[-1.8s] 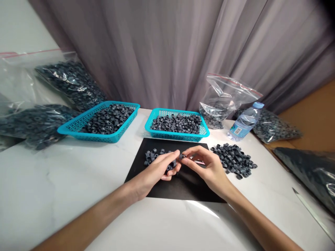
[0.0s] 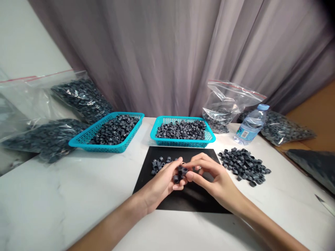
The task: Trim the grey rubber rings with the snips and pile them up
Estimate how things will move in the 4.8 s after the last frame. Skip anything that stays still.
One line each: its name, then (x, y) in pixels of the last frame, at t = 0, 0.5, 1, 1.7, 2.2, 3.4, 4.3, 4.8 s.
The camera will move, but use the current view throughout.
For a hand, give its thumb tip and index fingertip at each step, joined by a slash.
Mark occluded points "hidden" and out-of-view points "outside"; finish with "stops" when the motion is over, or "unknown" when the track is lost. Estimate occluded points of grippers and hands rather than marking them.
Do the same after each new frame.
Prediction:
handful of grey rubber rings: (179, 175) (173, 167) (170, 164) (175, 168) (178, 166) (183, 167) (180, 170) (181, 172)
grey rubber ring: hidden hidden (183, 183) (188, 164) (191, 161) (196, 158) (191, 166) hidden
left hand: (185, 158)/(191, 171) (175, 159)/(182, 161) (178, 155)/(173, 165) (184, 156)/(184, 167) (194, 167)/(188, 170) (191, 172)/(194, 168) (183, 164)/(189, 163) (187, 156)/(191, 166)
right hand: (189, 173)/(184, 168) (185, 189)/(188, 181) (186, 185)/(185, 184) (194, 166)/(193, 166) (196, 165)/(196, 165) (201, 159)/(201, 161) (197, 172)/(196, 171) (195, 170)/(186, 166)

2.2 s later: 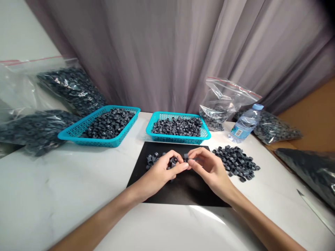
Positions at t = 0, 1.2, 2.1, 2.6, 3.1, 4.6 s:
left hand: (189, 163)/(183, 166) (185, 169)/(189, 164) (177, 160)/(184, 160) (182, 153)/(185, 162) (179, 151)/(183, 162) (190, 162)/(188, 159)
right hand: (191, 162)/(191, 161) (196, 156)/(196, 158) (191, 168)/(190, 167) (189, 167)/(181, 162) (190, 166)/(184, 163) (193, 164)/(189, 149)

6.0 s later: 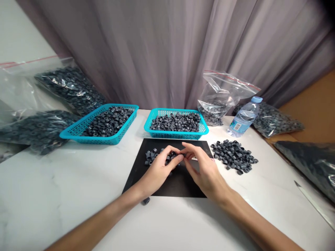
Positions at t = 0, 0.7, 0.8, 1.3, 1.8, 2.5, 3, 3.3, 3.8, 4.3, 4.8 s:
left hand: (183, 154)/(182, 156) (180, 151)/(181, 149) (180, 153)/(181, 149) (180, 154)/(181, 151) (180, 154)/(181, 151) (179, 157)/(183, 156) (178, 159)/(184, 157) (176, 152)/(182, 155) (181, 154)/(182, 158) (181, 153)/(180, 159) (182, 155)/(179, 162)
right hand: (187, 160)/(182, 145) (186, 157)/(184, 151) (186, 157)/(183, 151) (186, 157)/(183, 152) (189, 156)/(186, 155) (185, 157)/(184, 159) (184, 158)/(184, 163) (185, 158)/(184, 163) (185, 156)/(183, 160) (187, 157)/(183, 158) (186, 159)/(183, 161)

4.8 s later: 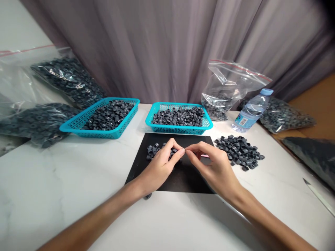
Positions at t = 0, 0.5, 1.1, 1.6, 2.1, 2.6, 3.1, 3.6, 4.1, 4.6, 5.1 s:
right hand: (189, 153)/(186, 156) (189, 155)/(187, 157) (190, 152)/(184, 153) (191, 153)/(185, 154) (193, 152)/(188, 154) (192, 157)/(184, 153) (190, 156)/(186, 157) (191, 153)/(188, 157) (189, 154)/(184, 152) (192, 152)/(190, 146) (198, 151)/(193, 147)

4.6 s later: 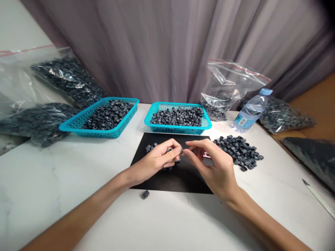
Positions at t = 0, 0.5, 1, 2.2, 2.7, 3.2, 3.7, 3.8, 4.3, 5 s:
handful of grey rubber rings: (170, 151) (171, 151) (173, 164) (165, 152) (173, 159) (170, 162) (168, 161) (168, 161) (169, 161) (171, 161)
left hand: (184, 148)/(180, 156) (183, 148)/(185, 154) (180, 151)/(182, 158) (171, 143)/(175, 151) (178, 147)/(179, 158) (178, 144)/(178, 162) (179, 143)/(182, 160) (179, 142)/(183, 159) (198, 193)/(187, 184) (182, 144)/(173, 159)
right hand: (189, 153)/(187, 146) (195, 152)/(190, 147) (180, 163)/(177, 161) (171, 180)/(160, 177) (174, 169)/(171, 166) (179, 154)/(178, 160) (193, 142)/(192, 149) (190, 145)/(190, 152) (200, 143)/(201, 148) (217, 140)/(222, 141)

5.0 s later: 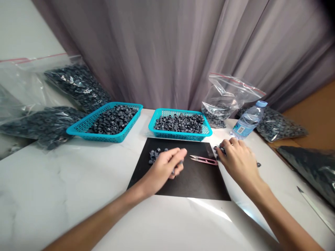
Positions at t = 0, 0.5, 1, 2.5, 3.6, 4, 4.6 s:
handful of grey rubber rings: (177, 166) (164, 152) (167, 157) (176, 160) (178, 161) (179, 161) (177, 168)
grey rubber ring: hidden (177, 161) (180, 160) (187, 154) (187, 154) (187, 156) hidden
left hand: (187, 149)/(179, 164) (173, 141)/(167, 150) (172, 146)/(175, 152) (186, 151)/(181, 159) (189, 152)/(187, 159) (188, 152)/(189, 157) (187, 158)/(190, 163)
right hand: (218, 147)/(222, 147) (184, 168)/(179, 163) (186, 164)/(184, 164) (192, 157)/(191, 157) (192, 157)/(189, 157) (193, 160)/(188, 157) (187, 167)/(181, 162)

